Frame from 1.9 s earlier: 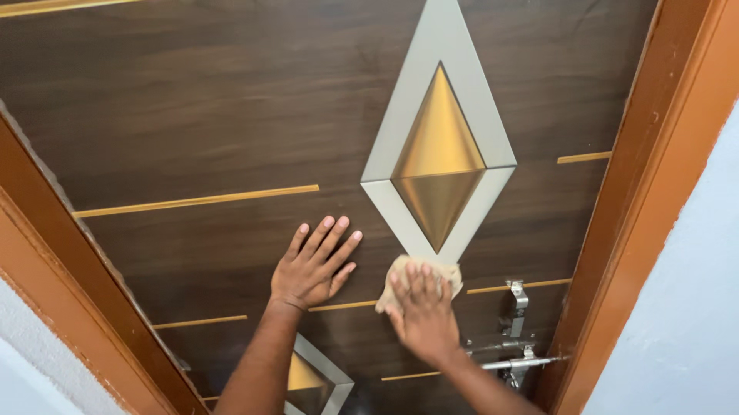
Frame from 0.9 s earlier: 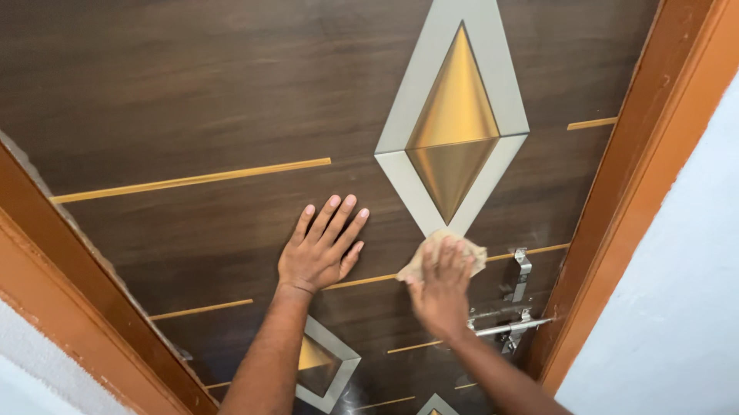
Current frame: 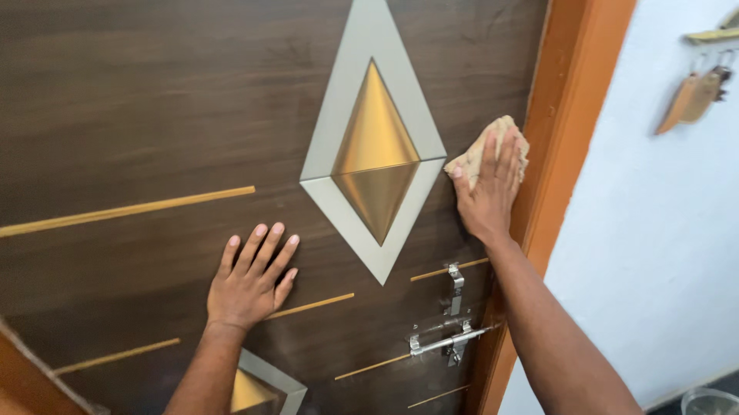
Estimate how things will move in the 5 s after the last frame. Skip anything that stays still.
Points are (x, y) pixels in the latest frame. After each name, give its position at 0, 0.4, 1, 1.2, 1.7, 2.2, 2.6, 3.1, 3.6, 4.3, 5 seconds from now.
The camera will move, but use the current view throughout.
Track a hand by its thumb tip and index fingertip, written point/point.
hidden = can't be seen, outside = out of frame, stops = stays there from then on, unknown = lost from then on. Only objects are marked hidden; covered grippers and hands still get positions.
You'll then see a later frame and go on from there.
beige cleaning cloth: (491, 153) (436, 231) (381, 205) (315, 192) (324, 225) (131, 192) (183, 271) (245, 283) (295, 321) (340, 344) (406, 367)
left hand: (293, 270)/(295, 236) (364, 279)/(348, 249) (408, 215)/(397, 181) (345, 193)/(314, 168) (352, 223)/(320, 197) (155, 180)/(93, 155) (225, 257)/(156, 246) (189, 277)/(226, 246) (252, 308)/(293, 273) (245, 337)/(290, 306) (366, 323)/(355, 294)
right hand: (459, 169)/(496, 132) (404, 250)/(429, 212) (453, 222)/(443, 211) (422, 205)/(410, 193) (356, 177)/(348, 159) (360, 177)/(351, 160) (360, 180)/(350, 161) (360, 181)/(351, 160) (297, 367)/(297, 300) (398, 293)/(376, 288) (372, 298)/(368, 283)

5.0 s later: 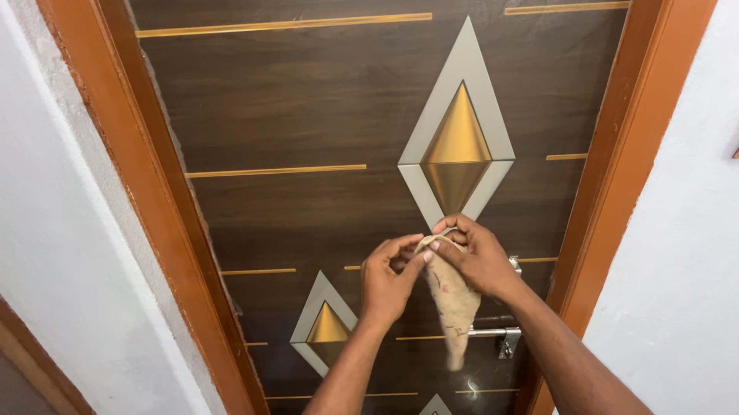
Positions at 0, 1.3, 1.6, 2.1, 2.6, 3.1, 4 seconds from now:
beige cleaning cloth: (453, 294) (432, 296) (427, 299) (423, 297) (426, 311) (407, 319) (429, 261)
left hand: (428, 256)/(423, 238) (426, 251)/(424, 248) (432, 259)/(428, 253) (424, 254)/(423, 254) (435, 267)/(428, 252) (413, 256)/(418, 253) (373, 253)/(379, 250)
right hand: (435, 243)/(433, 236) (440, 250)/(439, 238) (452, 257)/(445, 225) (450, 258)/(446, 221) (441, 247)/(440, 217) (420, 271)/(419, 265) (492, 232)/(495, 212)

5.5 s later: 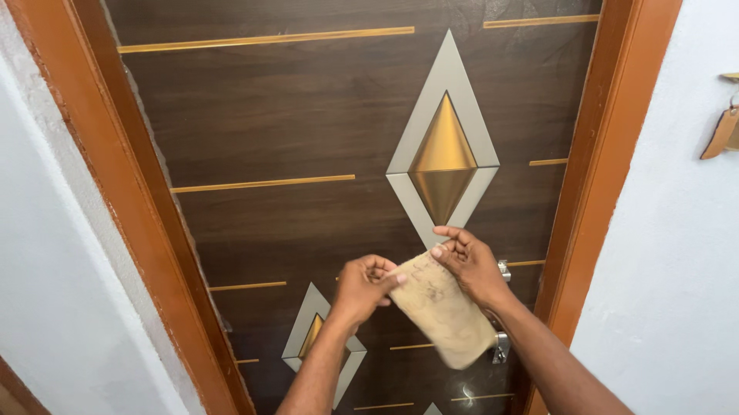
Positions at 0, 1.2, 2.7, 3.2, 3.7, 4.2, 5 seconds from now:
beige cleaning cloth: (441, 309) (427, 298) (411, 248) (346, 148) (402, 244) (388, 149) (416, 236)
left hand: (406, 278)/(399, 272) (390, 284)/(399, 283) (429, 255)/(420, 233) (362, 152)/(338, 126) (421, 250)/(403, 229) (406, 156)/(391, 127) (430, 251)/(427, 223)
right hand: (434, 251)/(433, 237) (453, 258)/(461, 255) (449, 186)/(455, 157) (454, 196)/(458, 168) (456, 197)/(458, 171) (463, 194)/(464, 169) (460, 210)/(459, 197)

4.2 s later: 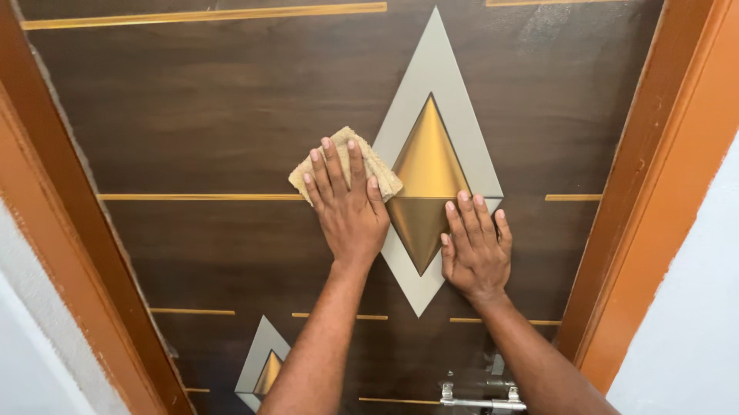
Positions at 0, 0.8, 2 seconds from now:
beige cleaning cloth: (345, 169) (385, 279) (404, 297)
left hand: (371, 180)/(351, 142) (401, 300)/(400, 264) (365, 236)/(371, 192)
right hand: (447, 233)/(450, 202) (437, 257)/(438, 239) (374, 305)/(400, 278)

